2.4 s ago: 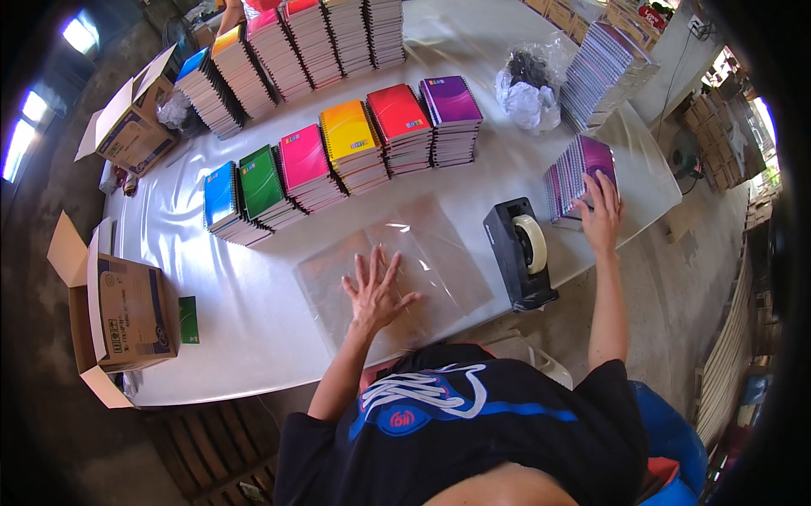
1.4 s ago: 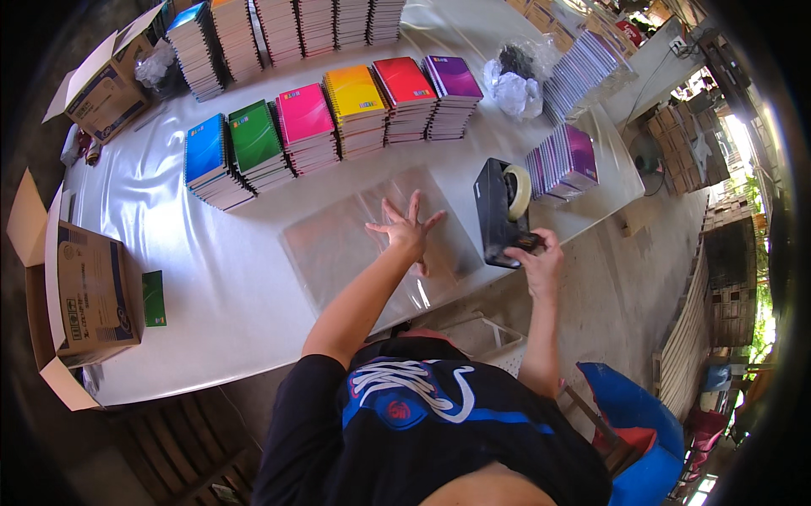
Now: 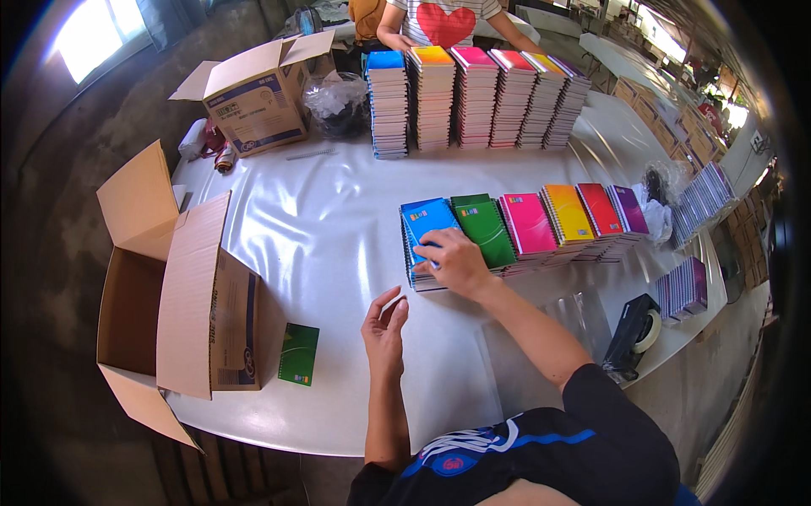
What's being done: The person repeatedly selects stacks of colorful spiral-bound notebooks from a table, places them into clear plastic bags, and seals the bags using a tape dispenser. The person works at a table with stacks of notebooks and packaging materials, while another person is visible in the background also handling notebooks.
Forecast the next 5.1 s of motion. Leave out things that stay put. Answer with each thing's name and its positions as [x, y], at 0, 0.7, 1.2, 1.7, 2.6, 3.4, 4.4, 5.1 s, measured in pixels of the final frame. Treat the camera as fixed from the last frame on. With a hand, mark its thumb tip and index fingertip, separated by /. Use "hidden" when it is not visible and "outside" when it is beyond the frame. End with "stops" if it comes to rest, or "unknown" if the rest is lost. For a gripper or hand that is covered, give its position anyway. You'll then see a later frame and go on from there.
blue spiral notebooks: [430, 228] [402, 296] [426, 303] [430, 309] [504, 369] [533, 321] [542, 312] [540, 306]
green spiral notebooks: [484, 230] [477, 232] [473, 210] [483, 230] [531, 331] [586, 299] [545, 308] [546, 303]
yellow spiral notebooks: [568, 211] [568, 211] [568, 211] [568, 211] [568, 211] [568, 211] [568, 211] [576, 194]
left hand: [402, 303]/[395, 289] [388, 302]/[394, 288] [416, 312]/[415, 299] [423, 317]/[421, 305] [507, 341]/[509, 323] [520, 306]/[535, 304] [530, 328]/[530, 306] [534, 318]/[533, 301]
right hand: [420, 266]/[420, 251] [487, 266]/[469, 230] [490, 215]/[462, 212] [490, 256]/[488, 244] [565, 318]/[551, 315] [609, 284]/[604, 282] [580, 246]/[575, 195] [592, 219]/[591, 198]

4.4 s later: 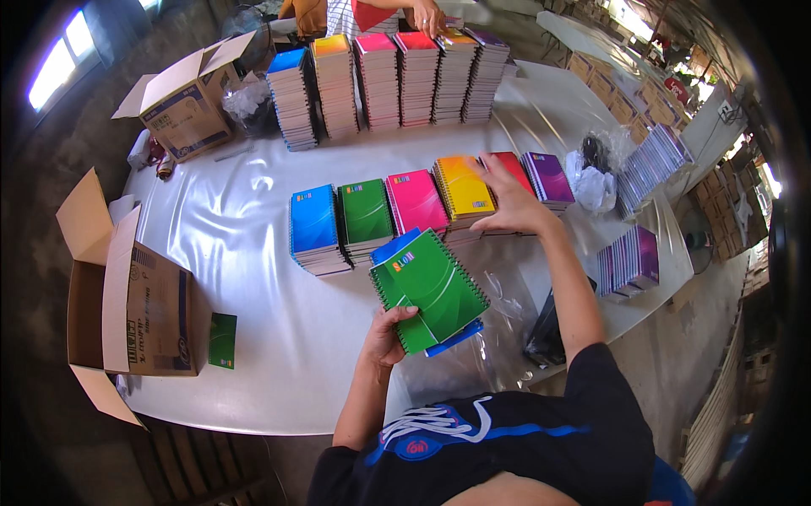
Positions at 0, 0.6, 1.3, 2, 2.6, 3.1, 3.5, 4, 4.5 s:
blue spiral notebooks: [428, 293] [429, 287] [426, 274] [423, 261] [431, 267] [442, 272] [432, 264] [414, 277] [394, 291]
green spiral notebooks: [428, 290] [433, 284] [444, 317] [401, 290] [411, 297] [412, 307] [408, 301] [387, 319] [365, 338]
yellow spiral notebooks: [465, 185] [468, 166] [477, 351] [450, 301] [428, 306] [451, 375] [448, 367] [428, 359] [408, 403]
red spiral notebooks: [509, 171] [509, 171] [509, 171] [506, 178] [477, 321] [456, 324] [453, 312] [441, 261] [445, 308]
purple spiral notebooks: [549, 177] [549, 177] [549, 177] [549, 177] [549, 177] [547, 177] [551, 174] [429, 304] [419, 349]
left hand: [413, 311]/[420, 287] [420, 300]/[425, 282] [436, 353]/[467, 340] [429, 313]/[437, 297] [424, 311]/[448, 304] [439, 340]/[448, 316] [437, 327]/[445, 305] [399, 322]/[425, 301] [383, 366]/[408, 343]
right hand: [480, 221]/[468, 167] [488, 191]/[482, 168] [511, 325]/[494, 341] [521, 194]/[511, 171] [508, 309]/[501, 314] [541, 211]/[533, 163] [560, 191]/[557, 167] [449, 348]/[439, 314] [458, 360]/[438, 380]

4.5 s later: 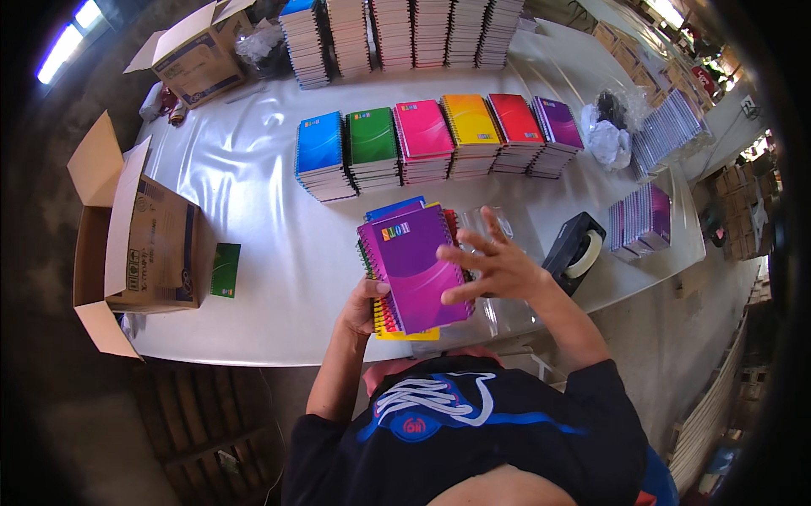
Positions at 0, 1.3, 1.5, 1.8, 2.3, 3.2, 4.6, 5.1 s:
blue spiral notebooks: [397, 209] [432, 280] [438, 294] [436, 279] [439, 276] [490, 277] [464, 271] [468, 273]
clear plastic wrapping sheet: [482, 259] [482, 259] [482, 259] [482, 259] [482, 259] [460, 274] [477, 271] [474, 271]
left hand: [380, 285]/[408, 265] [451, 305]/[397, 256] [455, 310]/[394, 262] [455, 299]/[402, 251] [456, 289]/[409, 257] [430, 301]/[417, 259] [461, 286]/[445, 236] [458, 301]/[460, 261]
right hand: [458, 286]/[434, 299] [428, 301]/[442, 254] [437, 306]/[446, 252] [433, 297]/[445, 241] [431, 294]/[441, 247] [481, 288]/[482, 272] [458, 270]/[487, 231] [505, 281]/[513, 254]

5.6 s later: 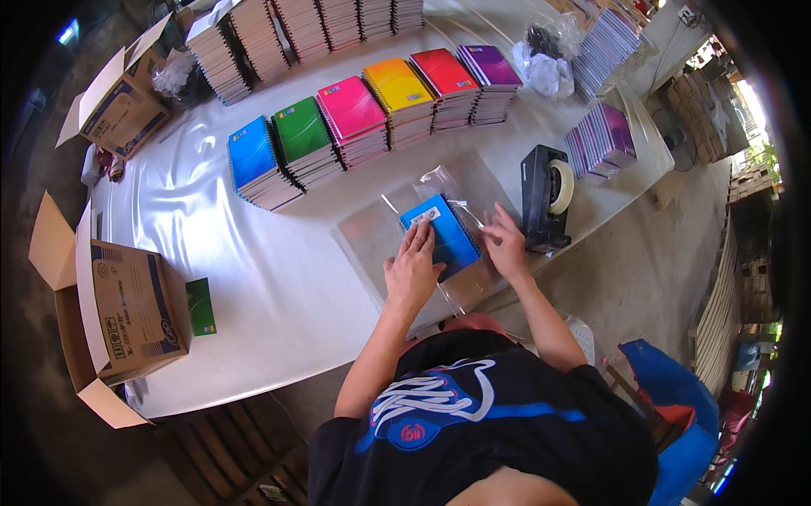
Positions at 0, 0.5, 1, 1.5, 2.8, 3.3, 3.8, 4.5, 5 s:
left hand: [440, 269]/[430, 227] [437, 269]/[429, 226] [443, 253]/[469, 208] [440, 264]/[457, 229] [456, 259]/[431, 213] [479, 253]/[449, 204] [451, 233]/[434, 209] [450, 244]/[441, 209] [453, 246]/[443, 209]
right hand: [483, 233]/[487, 221] [478, 226]/[490, 208] [465, 247]/[470, 232] [476, 222]/[483, 208] [485, 208]/[481, 207] [465, 227]/[459, 225] [459, 236]/[411, 204] [556, 229]/[552, 231] [546, 247]/[542, 244]

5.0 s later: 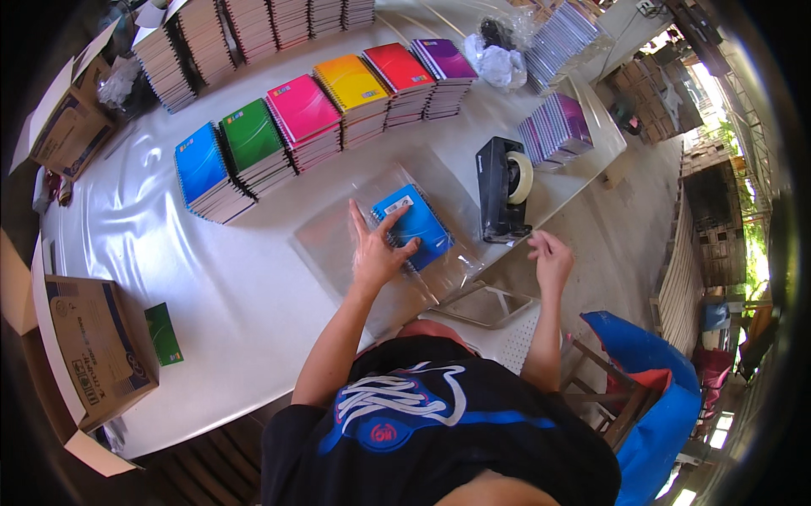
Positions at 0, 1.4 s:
blue spiral notebooks: [412, 228] [395, 228]
clear plastic wrapping sheet: [416, 233] [394, 225]
left hand: [415, 243]/[401, 207] [389, 258]/[363, 216]
right hand: [508, 237]/[504, 234] [414, 252]/[400, 175]

